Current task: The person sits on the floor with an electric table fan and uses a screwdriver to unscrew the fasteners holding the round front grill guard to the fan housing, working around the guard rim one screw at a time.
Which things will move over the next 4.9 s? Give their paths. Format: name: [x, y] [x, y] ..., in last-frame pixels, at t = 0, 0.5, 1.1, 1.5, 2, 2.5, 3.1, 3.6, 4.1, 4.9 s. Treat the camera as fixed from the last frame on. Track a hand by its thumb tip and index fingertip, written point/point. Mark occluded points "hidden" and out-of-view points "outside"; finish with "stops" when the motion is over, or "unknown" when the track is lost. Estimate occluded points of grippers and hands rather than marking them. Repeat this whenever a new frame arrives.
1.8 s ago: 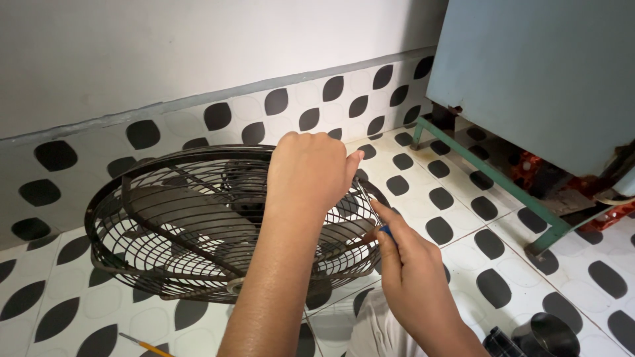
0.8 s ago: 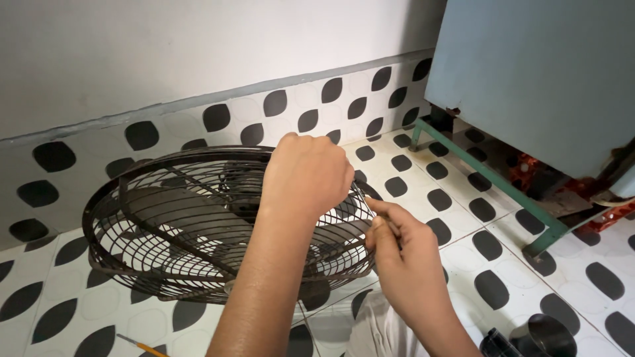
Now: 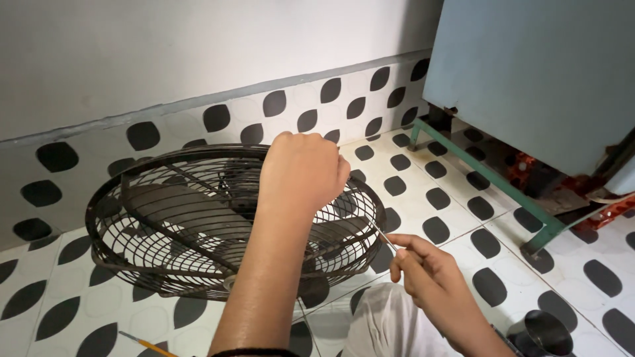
blue-handled screwdriver: [391, 247] [378, 240] [378, 323] outside hidden hidden hidden hidden hidden hidden
yellow-handled screwdriver: hidden hidden hidden outside outside outside [461, 204] [406, 222] [388, 237] [392, 237]
left hand: [339, 157]/[317, 172] [336, 155]/[315, 168] [277, 181]/[275, 162] [122, 329]/[120, 316] outside [164, 352]/[157, 321] [327, 178]/[325, 149] [331, 170]/[313, 162] [334, 168]/[318, 163] [337, 170]/[320, 166]
right hand: [402, 258]/[385, 242] [371, 246]/[369, 258] [365, 327]/[364, 321] outside outside outside [472, 201]/[490, 180] [405, 236]/[428, 232] [382, 254]/[384, 223] [383, 253]/[383, 225]

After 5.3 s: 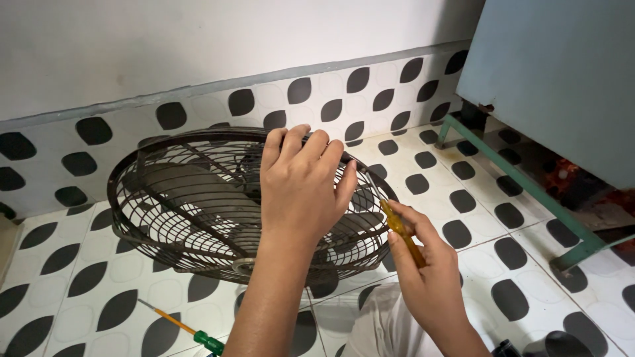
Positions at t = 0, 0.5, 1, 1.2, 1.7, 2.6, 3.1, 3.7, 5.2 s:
yellow-handled screwdriver: [396, 223] [393, 225] [392, 223] [398, 220] [396, 226] [399, 227] [395, 227] [391, 226] [378, 221]
right hand: [391, 236]/[390, 207] [387, 237]/[386, 205] [393, 233]/[386, 202] [397, 230]/[389, 201] [397, 235]/[390, 204] [398, 235]/[391, 204] [393, 234]/[389, 202] [397, 237]/[392, 209] [371, 220]/[384, 200]

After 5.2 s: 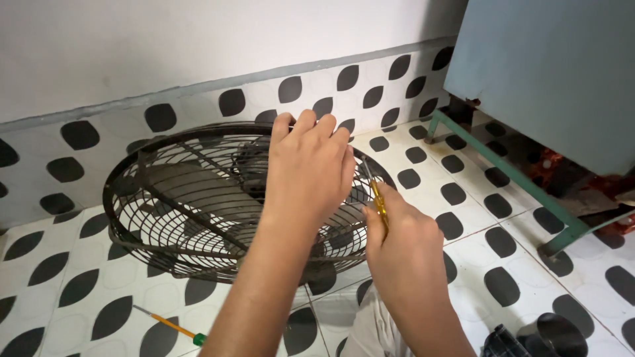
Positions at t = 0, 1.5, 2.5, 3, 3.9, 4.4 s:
yellow-handled screwdriver: [379, 201] [381, 200] [386, 186] [383, 188] [388, 185] [384, 181]
left hand: [347, 148]/[338, 150] [359, 146]/[339, 158] [358, 139]/[339, 147] [354, 135]/[337, 146] [358, 133]/[339, 144] [359, 133]/[342, 145]
right hand: [369, 206]/[381, 186] [379, 213]/[382, 192] [390, 192]/[384, 181] [393, 196]/[379, 189] [386, 188]/[381, 189] [389, 193]/[391, 192]

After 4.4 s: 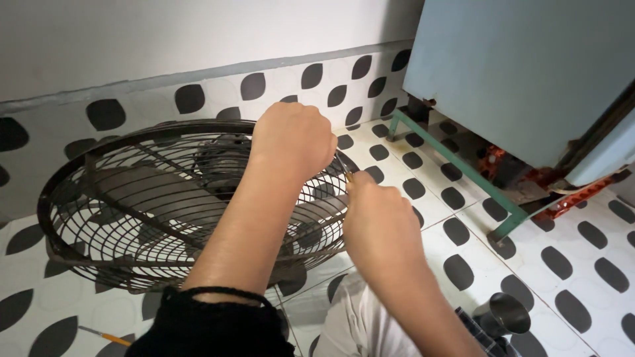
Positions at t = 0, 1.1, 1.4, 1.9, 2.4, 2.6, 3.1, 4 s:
yellow-handled screwdriver: [350, 180] [353, 198] [351, 192] [344, 187] [345, 199] [343, 198] [345, 205] [353, 196]
left hand: [324, 133]/[307, 145] [324, 133]/[305, 144] [322, 135]/[304, 147] [322, 136]/[305, 150] [321, 139]/[302, 154] [329, 136]/[317, 143] [330, 148]/[320, 147] [329, 147]/[316, 150]
right hand: [355, 192]/[357, 191] [360, 189]/[338, 193] [343, 191]/[341, 198] [347, 191]/[338, 210] [354, 191]/[348, 196] [351, 193]/[342, 192] [349, 195]/[328, 202] [350, 204]/[343, 198]

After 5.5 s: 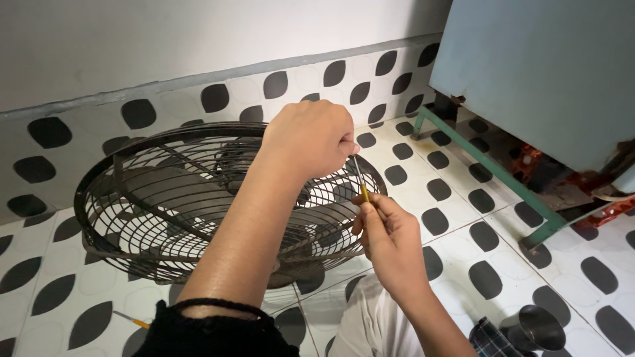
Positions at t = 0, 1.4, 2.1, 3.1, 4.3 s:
right hand: [364, 206]/[352, 205] [376, 203]/[351, 212] [375, 201]/[355, 209] [375, 205]/[376, 226] [375, 204]/[376, 228]

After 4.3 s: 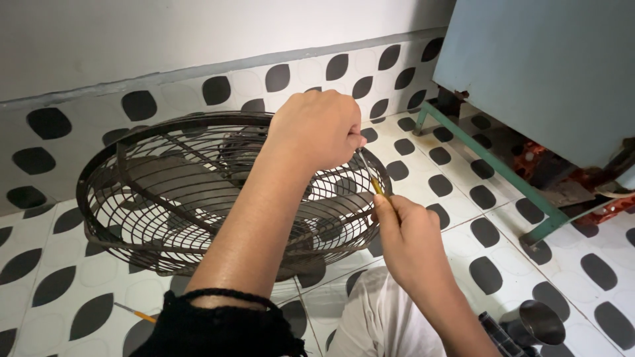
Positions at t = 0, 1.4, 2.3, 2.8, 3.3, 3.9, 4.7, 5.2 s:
yellow-handled screwdriver: [380, 191] [379, 187] [371, 169] [376, 167] [377, 169] [367, 181] [375, 186] [378, 185]
left hand: [361, 143]/[345, 140] [358, 142]/[345, 140] [340, 137]/[343, 139] [337, 130]/[345, 135] [333, 131]/[339, 136] [338, 132]/[342, 135] [353, 134]/[366, 131] [352, 132]/[367, 129]
right hand: [379, 197]/[380, 222] [377, 193]/[382, 220] [380, 198]/[384, 191] [377, 167]/[382, 183] [378, 170]/[370, 188] [373, 176]/[360, 187] [370, 191]/[373, 197] [379, 194]/[381, 190]

